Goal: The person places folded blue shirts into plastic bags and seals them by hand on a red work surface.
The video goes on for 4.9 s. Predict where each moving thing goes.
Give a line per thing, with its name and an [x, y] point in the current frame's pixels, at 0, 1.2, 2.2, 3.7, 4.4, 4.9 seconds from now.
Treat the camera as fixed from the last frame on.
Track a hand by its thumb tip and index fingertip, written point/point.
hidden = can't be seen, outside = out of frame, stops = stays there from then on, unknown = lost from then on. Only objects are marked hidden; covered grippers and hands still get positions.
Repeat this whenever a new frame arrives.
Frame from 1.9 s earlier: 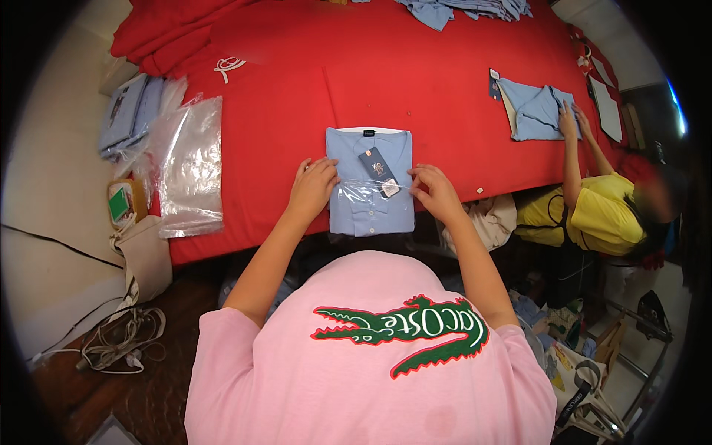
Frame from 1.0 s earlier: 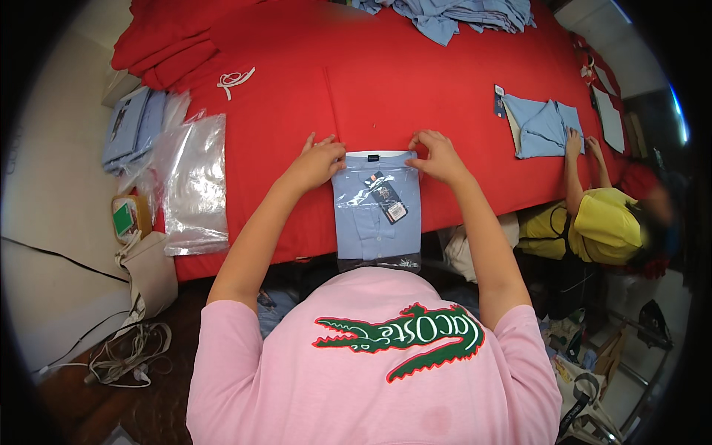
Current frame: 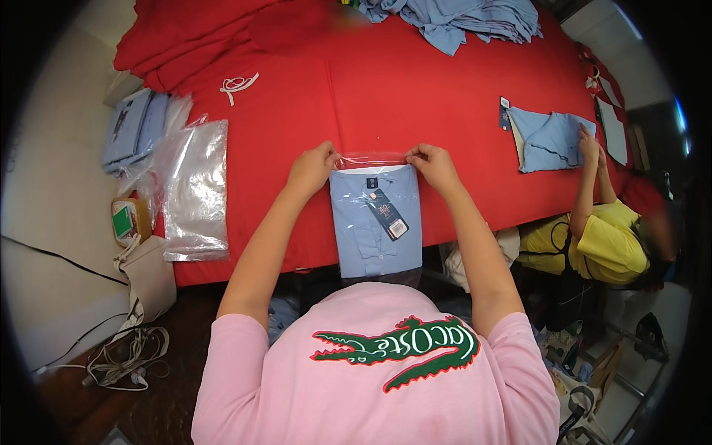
folded blue shirt with tag: [377, 221] [345, 162] [345, 162] [345, 162] [348, 177] [353, 171]
clear plastic bag: [377, 220] [347, 167] [348, 175] [353, 178] [350, 175] [353, 171]
left hand: [335, 153]/[327, 156] [352, 191]/[366, 167] [344, 146]/[342, 120] [326, 217]/[331, 214] [326, 193]/[323, 172] [356, 194]/[358, 165]
right hand: [409, 155]/[408, 152] [375, 242]/[365, 226] [349, 141]/[350, 116] [397, 215]/[391, 211] [392, 192]/[393, 179] [360, 212]/[368, 173]

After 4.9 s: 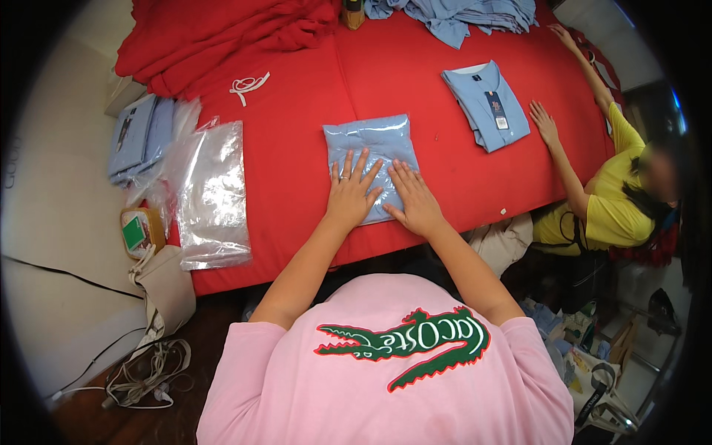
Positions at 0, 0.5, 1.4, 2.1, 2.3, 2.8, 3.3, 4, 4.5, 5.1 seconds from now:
folded blue shirt with tag: [373, 165] [373, 165] [329, 177] [146, 134] stops
clear plastic bag: [373, 165] [373, 165] [329, 177] [146, 134] stops
clear plastic bag: hidden hidden hidden hidden [212, 194] [215, 189] [218, 202] [273, 215] [284, 232] [294, 233]
left hand: [381, 188]/[381, 160] [384, 173]/[390, 142] [317, 217]/[309, 201] [175, 138]/[173, 130] [252, 186]/[232, 173] [232, 226]/[231, 223] [215, 229]/[213, 222] [218, 194]/[201, 182] [212, 193]/[193, 187] [213, 191]/[195, 186]
right hand: [386, 205]/[393, 167] [408, 218]/[392, 186] [351, 113]/[346, 112] [354, 201]/[355, 198] [354, 214]/[357, 207] [350, 217]/[342, 204] [250, 209]/[244, 208] [313, 239]/[291, 234] [323, 263]/[308, 248] [307, 229]/[301, 214]

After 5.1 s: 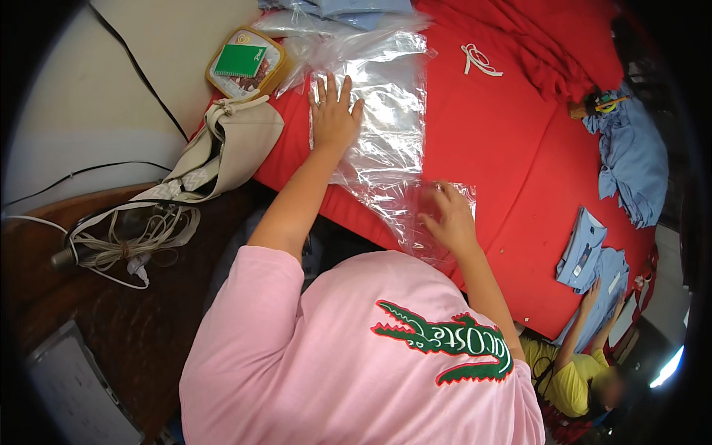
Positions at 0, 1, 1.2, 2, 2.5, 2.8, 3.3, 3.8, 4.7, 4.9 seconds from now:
folded blue shirt with tag: [582, 250] [582, 250] [582, 250] [576, 234] [474, 224] [465, 242] [475, 247] stops
clear plastic bag: [421, 217] [467, 276] [504, 300] [510, 364] [542, 354] [555, 318] [496, 253] [510, 328] [462, 348] [454, 356]
left hand: [362, 100]/[348, 77] [375, 114]/[370, 82] [377, 109]/[373, 80] [558, 238]/[554, 220] [438, 229]/[441, 207] [448, 228]/[442, 198] [493, 231]/[502, 212] [498, 322]/[510, 314] [460, 341]/[463, 334] [445, 360]/[447, 355]
right hand: [423, 218]/[431, 203] [483, 308]/[490, 299] [490, 341]/[493, 334] [486, 385]/[495, 372] [528, 356]/[547, 331] [531, 349]/[562, 298] [469, 310]/[490, 282] [511, 341]/[524, 326] [466, 367]/[469, 361] [469, 363]/[460, 357]

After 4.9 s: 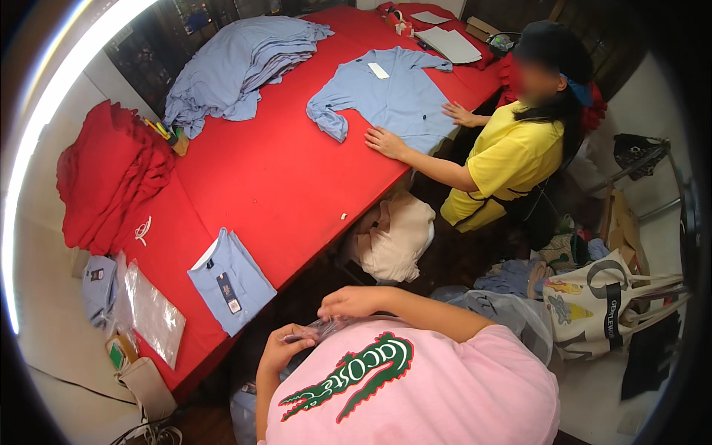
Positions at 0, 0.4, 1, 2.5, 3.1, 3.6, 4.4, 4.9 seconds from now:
clear plastic bag: [315, 332] [344, 320] [338, 330] [280, 344] [262, 326] [268, 328] [277, 321] [265, 323]
left hand: [313, 343]/[311, 339] [324, 344]/[331, 337] [314, 306]/[338, 329] [277, 340]/[276, 320] [263, 349]/[267, 344] [257, 344]/[256, 346] [264, 346]/[266, 344] [250, 339]/[251, 327]
right hand: [325, 319]/[331, 322] [350, 295]/[357, 302] [371, 313]/[368, 310] [298, 336]/[297, 330] [265, 314]/[264, 307] [290, 324]/[292, 319] [292, 317]/[297, 314] [278, 285]/[278, 286]

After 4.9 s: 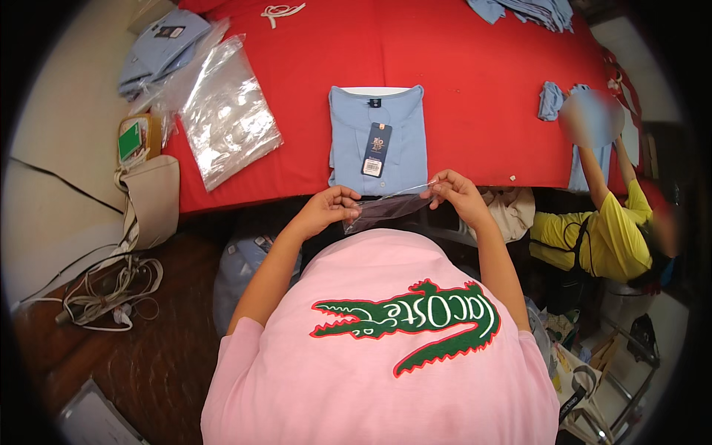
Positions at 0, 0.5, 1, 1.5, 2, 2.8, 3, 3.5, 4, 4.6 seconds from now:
folded blue shirt with tag: [378, 140] [378, 140] [378, 140] [378, 140] [378, 140] [375, 145] [375, 140] [376, 141] [377, 141] [381, 77]
clear plastic bag: [387, 208] [397, 208] [377, 198] [377, 191] [377, 192] [376, 190] [375, 186] [375, 170] [376, 156] [382, 82]
left hand: [355, 213]/[358, 198] [368, 216]/[367, 212] [334, 193]/[332, 192] [339, 171]/[336, 165] [338, 177]/[333, 173] [338, 171]/[334, 168] [338, 158]/[335, 156] [343, 142]/[339, 136] [342, 128]/[338, 124] [338, 44]/[335, 41]
right hand: [435, 186]/[432, 185] [436, 185]/[436, 185] [410, 166]/[413, 167] [415, 161]/[417, 162] [412, 152]/[416, 153] [407, 157]/[411, 154] [410, 151]/[414, 148] [417, 140]/[419, 136] [421, 118]/[420, 115] [468, 48]/[472, 42]

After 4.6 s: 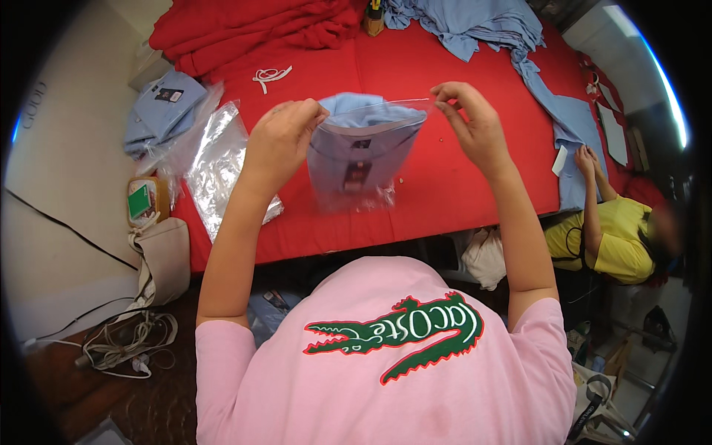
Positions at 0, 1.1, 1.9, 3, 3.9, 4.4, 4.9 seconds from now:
left hand: [318, 123]/[316, 120] [341, 201]/[347, 194] [339, 199]/[347, 193] [352, 235]/[350, 230] [377, 207]/[386, 170] [372, 198]/[382, 170] [369, 197]/[381, 169]
right hand: [437, 107]/[441, 100] [358, 214]/[363, 209] [354, 210]/[357, 205] [396, 225]/[393, 212] [379, 236]/[377, 229] [367, 232]/[369, 225] [347, 229]/[348, 225]

